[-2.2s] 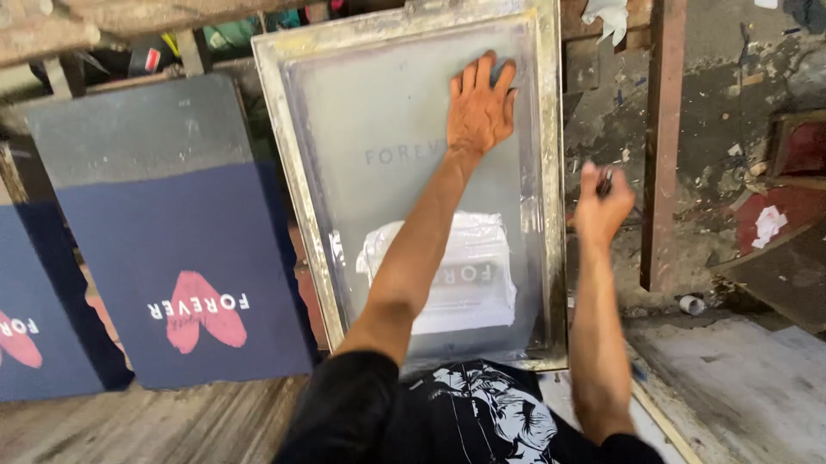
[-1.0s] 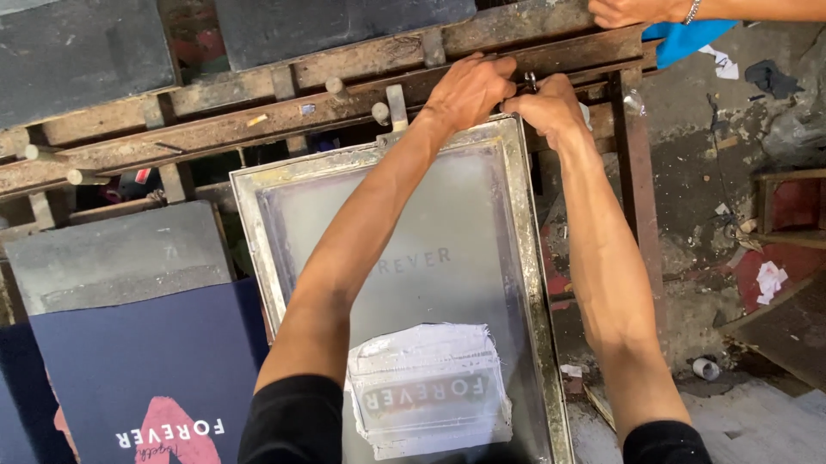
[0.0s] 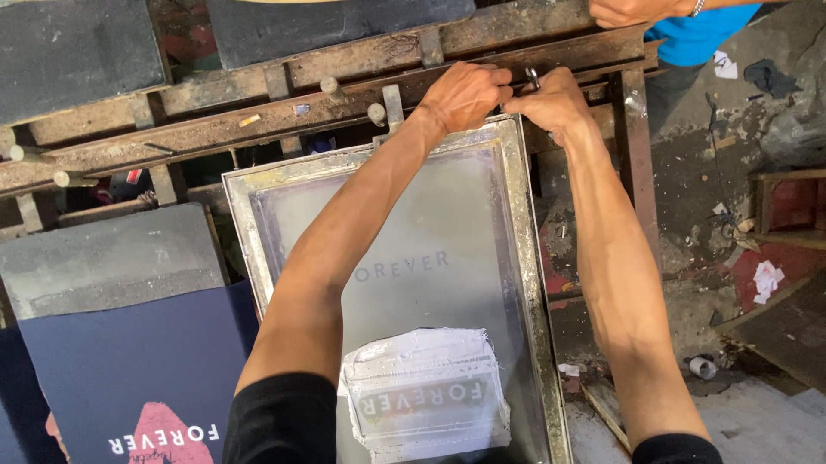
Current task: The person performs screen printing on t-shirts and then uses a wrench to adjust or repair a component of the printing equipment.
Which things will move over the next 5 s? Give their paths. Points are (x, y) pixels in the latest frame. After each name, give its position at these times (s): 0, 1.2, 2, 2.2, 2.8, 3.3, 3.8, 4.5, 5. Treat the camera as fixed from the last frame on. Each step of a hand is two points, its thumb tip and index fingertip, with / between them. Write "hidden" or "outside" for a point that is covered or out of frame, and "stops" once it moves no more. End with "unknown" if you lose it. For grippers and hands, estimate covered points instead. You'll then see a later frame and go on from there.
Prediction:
metal-framed printing screen: (401, 318) (409, 308) (421, 307) (421, 307) (427, 302) (432, 312) stops
small steel wrench: (533, 79) (458, 117) (523, 231) (598, 361) (586, 400) (596, 394) (579, 394) (582, 390) (592, 397)
left hand: (483, 95)/(491, 102) (390, 198)/(381, 177) (399, 200)/(388, 182) unknown
right hand: (511, 114)/(533, 101) (469, 129)/(456, 131) (516, 245)/(507, 245) (584, 351)/(576, 355) (579, 387)/(570, 409) (580, 386)/(581, 410) (571, 375)/(577, 405) (573, 377)/(569, 394) (578, 384)/(576, 397)

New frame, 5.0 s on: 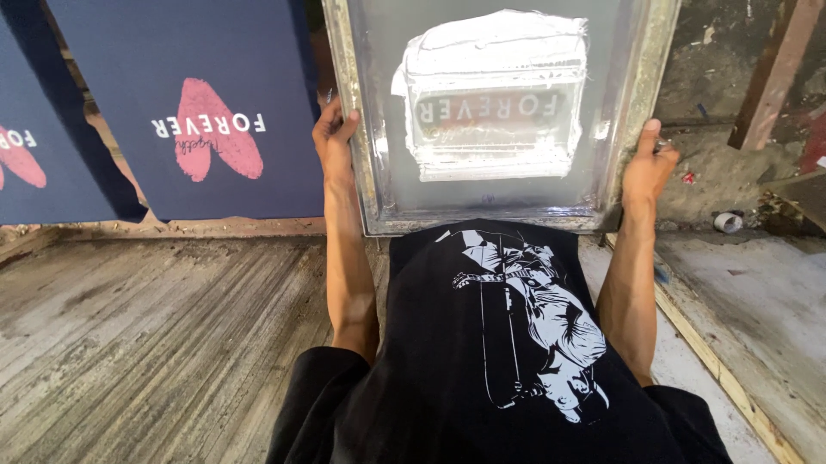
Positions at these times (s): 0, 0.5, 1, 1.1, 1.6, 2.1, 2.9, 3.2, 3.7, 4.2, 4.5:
metal-framed printing screen: (494, 52) (495, 29) (484, 15) (483, 15) (496, 6) (496, 1) outside outside outside outside outside
small steel wrench: (662, 144) (667, 116) outside outside outside outside outside outside outside outside outside
left hand: (360, 106)/(351, 89) (349, 42)/(322, 15) outside outside outside outside outside outside outside stops
right hand: (653, 126)/(639, 151) (667, 116)/(658, 128) outside outside outside outside outside outside outside outside outside

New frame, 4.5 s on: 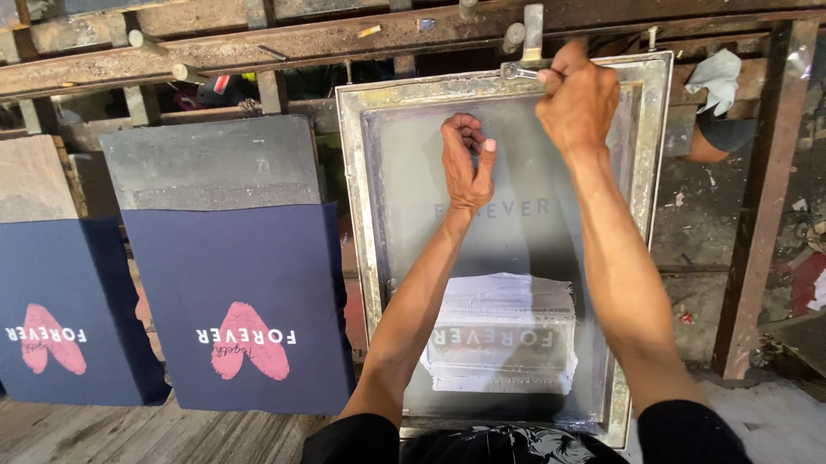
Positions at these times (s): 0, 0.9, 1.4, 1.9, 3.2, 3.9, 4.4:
metal-framed printing screen: (501, 254) (495, 255) (490, 258) (491, 260) (494, 259) (499, 302) (493, 318)
small steel wrench: (530, 73) (524, 85) (518, 88) (516, 90) (699, 203) (653, 450) (628, 421)
left hand: (490, 141)/(478, 127) (492, 144)/(480, 127) (490, 147)/(478, 129) (493, 149)/(476, 128) (463, 148)/(452, 127) (375, 432)/(362, 413) (379, 397)/(369, 380)
right hand: (555, 80)/(557, 79) (546, 102)/(530, 114) (536, 106)/(522, 118) (532, 105)/(514, 120) (681, 200)/(663, 228) (627, 433)/(651, 416) (614, 404)/(628, 393)

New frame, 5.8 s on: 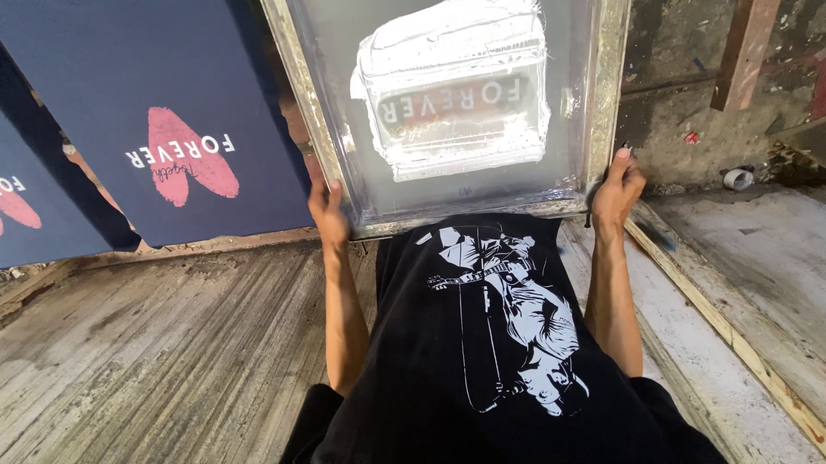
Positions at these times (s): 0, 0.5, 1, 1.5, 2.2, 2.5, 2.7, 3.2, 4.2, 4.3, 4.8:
metal-framed printing screen: (452, 52) (451, 71) (450, 64) (448, 62) (435, 44) (444, 57) (408, 36) (379, 23) (394, 41) stops
small steel wrench: (630, 155) (624, 159) (623, 154) (622, 148) (627, 143) (626, 177) (611, 157) (589, 124) (579, 98) stops
left hand: (336, 176)/(329, 162) (314, 137)/(321, 143) (306, 114)/(313, 123) (321, 145)/(327, 150) (325, 172)/(305, 145) (324, 204)/(294, 174) (313, 203)/(284, 177) (291, 175)/(263, 147) (286, 134)/(252, 109) (285, 134)/(250, 109) (288, 132)/(259, 110)
right hand: (623, 150)/(610, 179) (603, 152)/(617, 175) (604, 142)/(614, 165) (608, 133)/(613, 163) (621, 118)/(614, 145) (609, 168)/(623, 154) (595, 148)/(608, 131) (575, 110)/(583, 97) (568, 95)/(565, 114) stops

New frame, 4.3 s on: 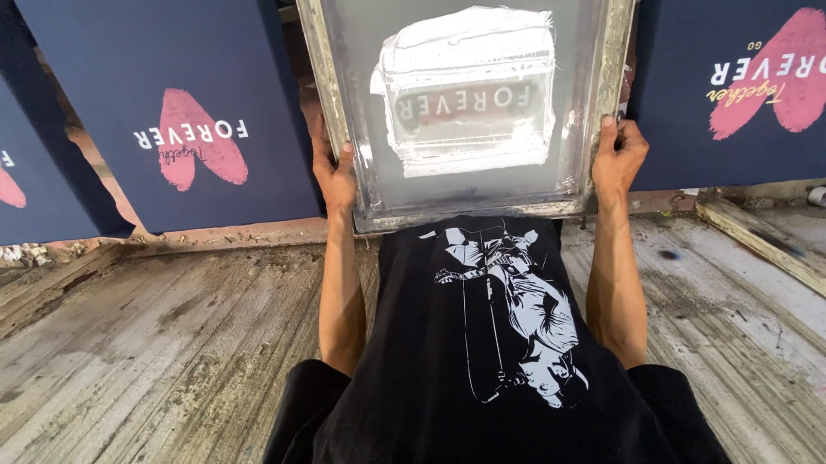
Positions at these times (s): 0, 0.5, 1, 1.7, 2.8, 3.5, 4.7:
metal-framed printing screen: (466, 52) (466, 50) (483, 37) (480, 13) (474, 54) (467, 60) (471, 65)
small steel wrench: (621, 120) (622, 119) (634, 109) (644, 96) (637, 107) (635, 83) hidden
left hand: (347, 135)/(315, 108) (350, 133)/(321, 110) (597, 103)/(605, 100) (610, 11)/outside (340, 120)/(329, 107) (343, 105)/(334, 92) (338, 94)/(329, 77)
right hand: (612, 118)/(606, 136) (612, 116)/(609, 135) (617, 99)/(618, 116) (625, 101)/(633, 108) (635, 105)/(626, 127) (622, 88)/(635, 106) (613, 67)/(638, 94)

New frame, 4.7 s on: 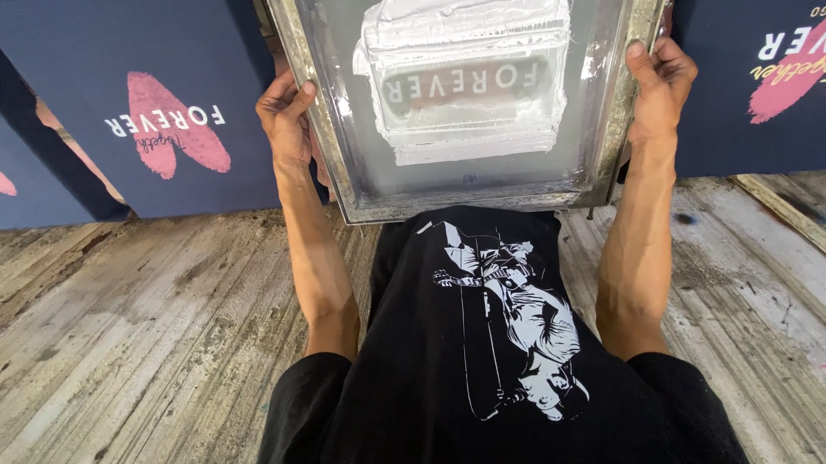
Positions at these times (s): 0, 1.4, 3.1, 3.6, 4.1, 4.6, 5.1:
metal-framed printing screen: (465, 45) (465, 48) outside outside outside stops
left hand: (314, 84)/(304, 62) (315, 86)/(304, 63) outside outside outside outside outside
right hand: (634, 43)/(660, 76) (633, 43)/(660, 81) outside unknown

